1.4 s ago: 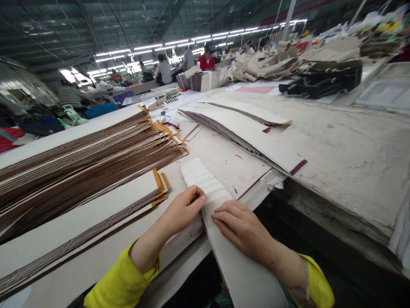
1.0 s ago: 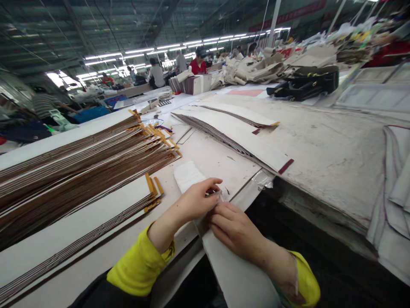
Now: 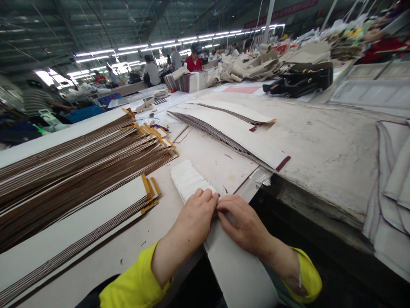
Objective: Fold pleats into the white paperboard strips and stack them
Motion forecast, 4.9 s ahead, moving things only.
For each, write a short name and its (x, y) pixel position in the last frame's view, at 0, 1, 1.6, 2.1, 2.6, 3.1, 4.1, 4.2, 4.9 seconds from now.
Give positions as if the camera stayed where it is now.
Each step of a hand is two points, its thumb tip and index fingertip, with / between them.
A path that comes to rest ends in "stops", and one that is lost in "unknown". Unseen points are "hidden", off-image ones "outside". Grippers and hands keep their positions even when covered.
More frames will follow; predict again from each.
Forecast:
left hand: (212, 206)/(220, 202) (200, 213)/(200, 205) (194, 219)/(198, 210) (183, 210)/(189, 208) (188, 199)/(187, 202) (190, 197)/(187, 199) (201, 199)/(206, 194) (201, 200)/(206, 196) (204, 198)/(209, 191)
right hand: (221, 214)/(215, 210) (210, 207)/(205, 199) (204, 212)/(204, 213) (197, 219)/(193, 214) (199, 219)/(192, 211) (200, 219)/(192, 213) (203, 220)/(194, 216) (204, 220)/(194, 217) (210, 215)/(200, 211)

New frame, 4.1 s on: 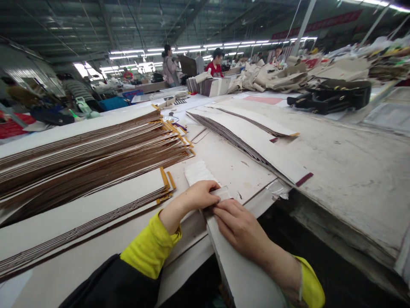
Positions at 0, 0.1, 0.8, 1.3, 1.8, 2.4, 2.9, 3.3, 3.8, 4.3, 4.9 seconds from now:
left hand: (217, 199)/(222, 195) (217, 200)/(222, 197) (220, 199)/(225, 193) (220, 202)/(226, 202) (221, 202)/(224, 200) (214, 210)/(212, 202) (201, 215)/(206, 206) (195, 201)/(201, 199) (199, 192)/(198, 194) (204, 183)/(203, 186) (212, 196)/(217, 191)
right hand: (219, 219)/(210, 214) (220, 219)/(210, 215) (226, 216)/(217, 210) (230, 209)/(226, 197) (228, 204)/(222, 191) (215, 207)/(210, 200) (212, 208)/(207, 205) (208, 212)/(201, 207) (209, 212)/(202, 206) (211, 211)/(203, 207) (217, 213)/(209, 209)

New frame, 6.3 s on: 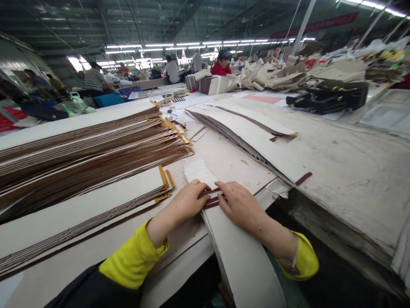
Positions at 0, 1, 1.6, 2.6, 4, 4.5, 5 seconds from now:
left hand: (209, 196)/(212, 192) (203, 201)/(207, 200) (193, 200)/(201, 197) (209, 179)/(208, 171) (216, 191)/(219, 191) (208, 193)/(210, 188) (205, 196)/(205, 194)
right hand: (223, 195)/(216, 185) (214, 197)/(212, 199) (210, 201)/(206, 200) (215, 204)/(207, 198) (225, 194)/(221, 180) (220, 191)/(215, 181) (210, 193)/(206, 192)

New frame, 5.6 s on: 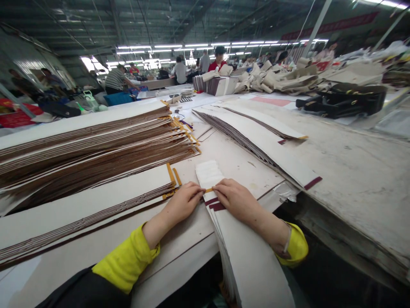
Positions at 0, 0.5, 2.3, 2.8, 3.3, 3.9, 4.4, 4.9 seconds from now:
bunch of white strips with maroon ends: (249, 258) (252, 259) (284, 251) (361, 240) outside hidden hidden hidden
bunch of white strips with yellow ends: (210, 192) (215, 190) (232, 228) (237, 237) (236, 239) (236, 247) (241, 256) (238, 254)
left hand: (203, 193)/(207, 194) (215, 180)/(210, 189) (232, 198)/(230, 196) (229, 199)/(225, 194) (218, 198)/(213, 185) (218, 201)/(216, 196) (221, 207)/(218, 205) (209, 190)/(207, 190)
right hand: (217, 191)/(214, 193) (223, 187)/(215, 180) outside/(295, 268) unknown

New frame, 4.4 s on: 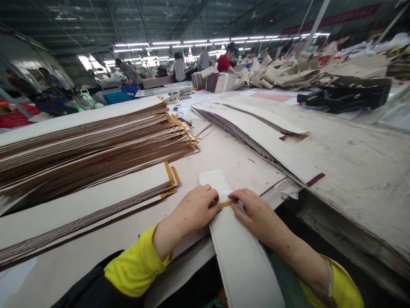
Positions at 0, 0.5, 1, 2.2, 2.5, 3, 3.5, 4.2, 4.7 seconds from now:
left hand: (220, 206)/(216, 205) (207, 189)/(205, 189) (209, 194)/(204, 196) (227, 197)/(231, 198) (225, 198)/(231, 199) (219, 200)/(221, 194) (215, 202)/(217, 202) (212, 209)/(208, 204) (202, 187)/(204, 189)
right hand: (236, 205)/(229, 201) (228, 207)/(222, 205) (229, 207)/(222, 204) (233, 206)/(229, 204) (234, 200)/(232, 185) (232, 200)/(225, 190) (220, 201)/(216, 198) (215, 206)/(208, 203) (214, 205)/(208, 203)

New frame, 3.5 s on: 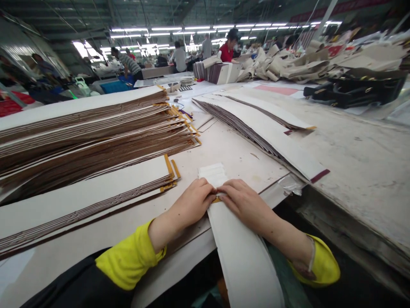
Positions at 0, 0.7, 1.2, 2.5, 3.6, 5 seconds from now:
left hand: (216, 196)/(217, 196) (213, 203)/(209, 198) (203, 181)/(205, 183) (218, 182)/(220, 184) (224, 191)/(228, 189) (206, 195)/(212, 189)
right hand: (221, 196)/(216, 192) (215, 200)/(208, 197) (214, 199)/(208, 198) (219, 200)/(212, 198) (228, 193)/(231, 173) (218, 190)/(217, 192)

